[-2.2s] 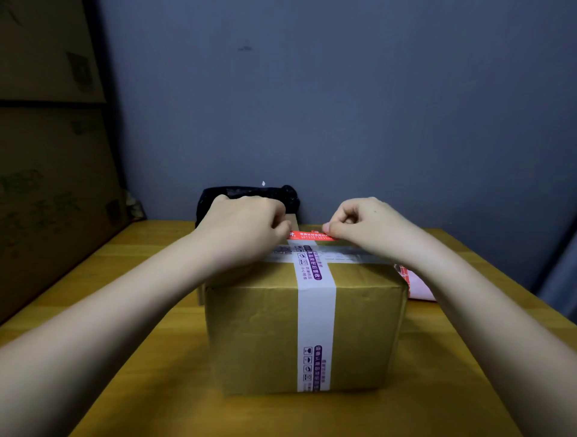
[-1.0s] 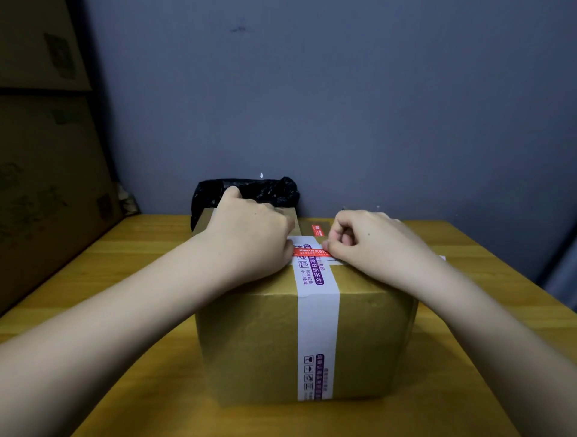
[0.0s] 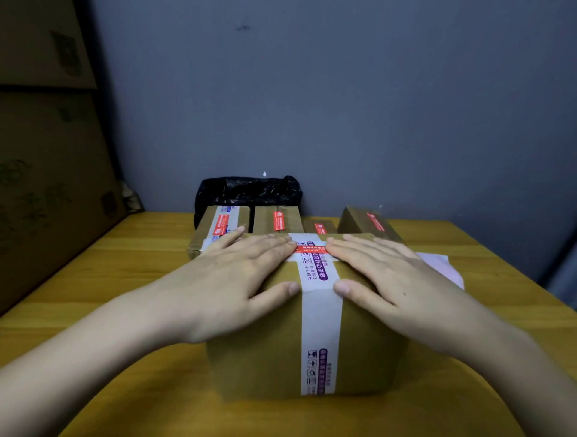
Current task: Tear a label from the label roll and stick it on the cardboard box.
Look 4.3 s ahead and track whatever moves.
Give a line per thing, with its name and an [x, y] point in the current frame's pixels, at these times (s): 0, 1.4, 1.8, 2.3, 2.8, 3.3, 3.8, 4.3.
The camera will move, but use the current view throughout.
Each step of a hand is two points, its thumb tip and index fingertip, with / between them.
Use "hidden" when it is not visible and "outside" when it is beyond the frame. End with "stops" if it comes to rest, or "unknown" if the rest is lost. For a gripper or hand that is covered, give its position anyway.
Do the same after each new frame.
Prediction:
red label sticker: [311, 250] [313, 253] [320, 258] [202, 213] outside [46, 185] [93, 189] [92, 191]
large cardboard box with crossed white tape: [308, 317] [310, 315] [315, 326] [200, 303] outside [63, 257] [101, 242] [95, 239]
cardboard box with white and blue tape: [219, 227] [219, 227] [219, 227] [219, 227] [219, 227] [202, 259] [210, 250] [184, 258]
left hand: [303, 279]/[310, 229] [250, 322]/[228, 220] [250, 340]/[230, 226] unknown
right hand: [339, 280]/[316, 240] [387, 255]/[379, 234] [403, 261]/[384, 242] [314, 204]/[286, 212] [189, 193]/[187, 194] [186, 248]/[204, 211] [195, 265]/[217, 214] [174, 269]/[188, 223]

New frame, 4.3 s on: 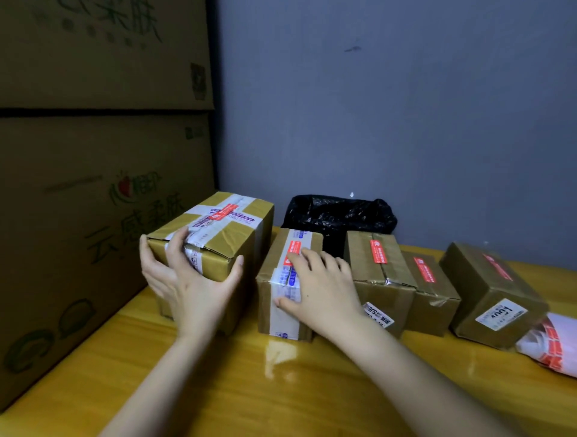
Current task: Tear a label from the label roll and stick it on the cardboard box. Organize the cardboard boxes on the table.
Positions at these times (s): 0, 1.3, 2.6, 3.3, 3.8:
red label sticker: [224, 212] [210, 208] stops
large cardboard box with crossed white tape: [216, 255] [200, 247] stops
cardboard box with white and blue tape: [288, 283] [275, 274] stops
medium cardboard box with clear tape and number label: [379, 282] [379, 282] [339, 289] [333, 286] [326, 284]
small cardboard box with clear tape: [430, 292] [430, 292] [404, 288] [386, 290] [378, 292]
left hand: [239, 258]/[185, 228] [234, 265]/[162, 224] [372, 292]/[346, 261] [378, 279]/[343, 250] [324, 254]/[290, 240]
right hand: [275, 291]/[289, 245] [265, 287]/[286, 241] [392, 292]/[411, 260] [366, 281]/[392, 249] [364, 278]/[392, 253]

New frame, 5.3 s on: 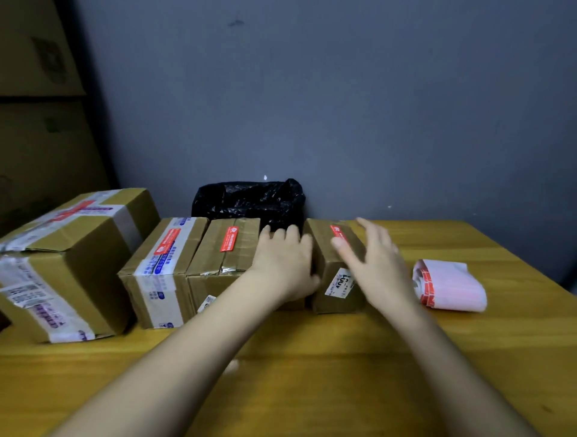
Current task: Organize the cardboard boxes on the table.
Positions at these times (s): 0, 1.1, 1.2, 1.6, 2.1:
small cardboard box with clear tape: [288, 293] [286, 268] stops
dark brown cardboard box with white label: [336, 264] [349, 269] stops
pink label roll: [449, 286] [406, 264] [405, 264] [414, 269] [413, 283]
left hand: [317, 269]/[304, 235] [428, 258]/[382, 255] [425, 259]/[381, 256] [451, 272]/[398, 263] [367, 211]/[388, 207]
right hand: [337, 237]/[357, 216] [418, 254]/[413, 252] [417, 254]/[410, 253] [441, 252]/[436, 253] [416, 211]/[408, 203]

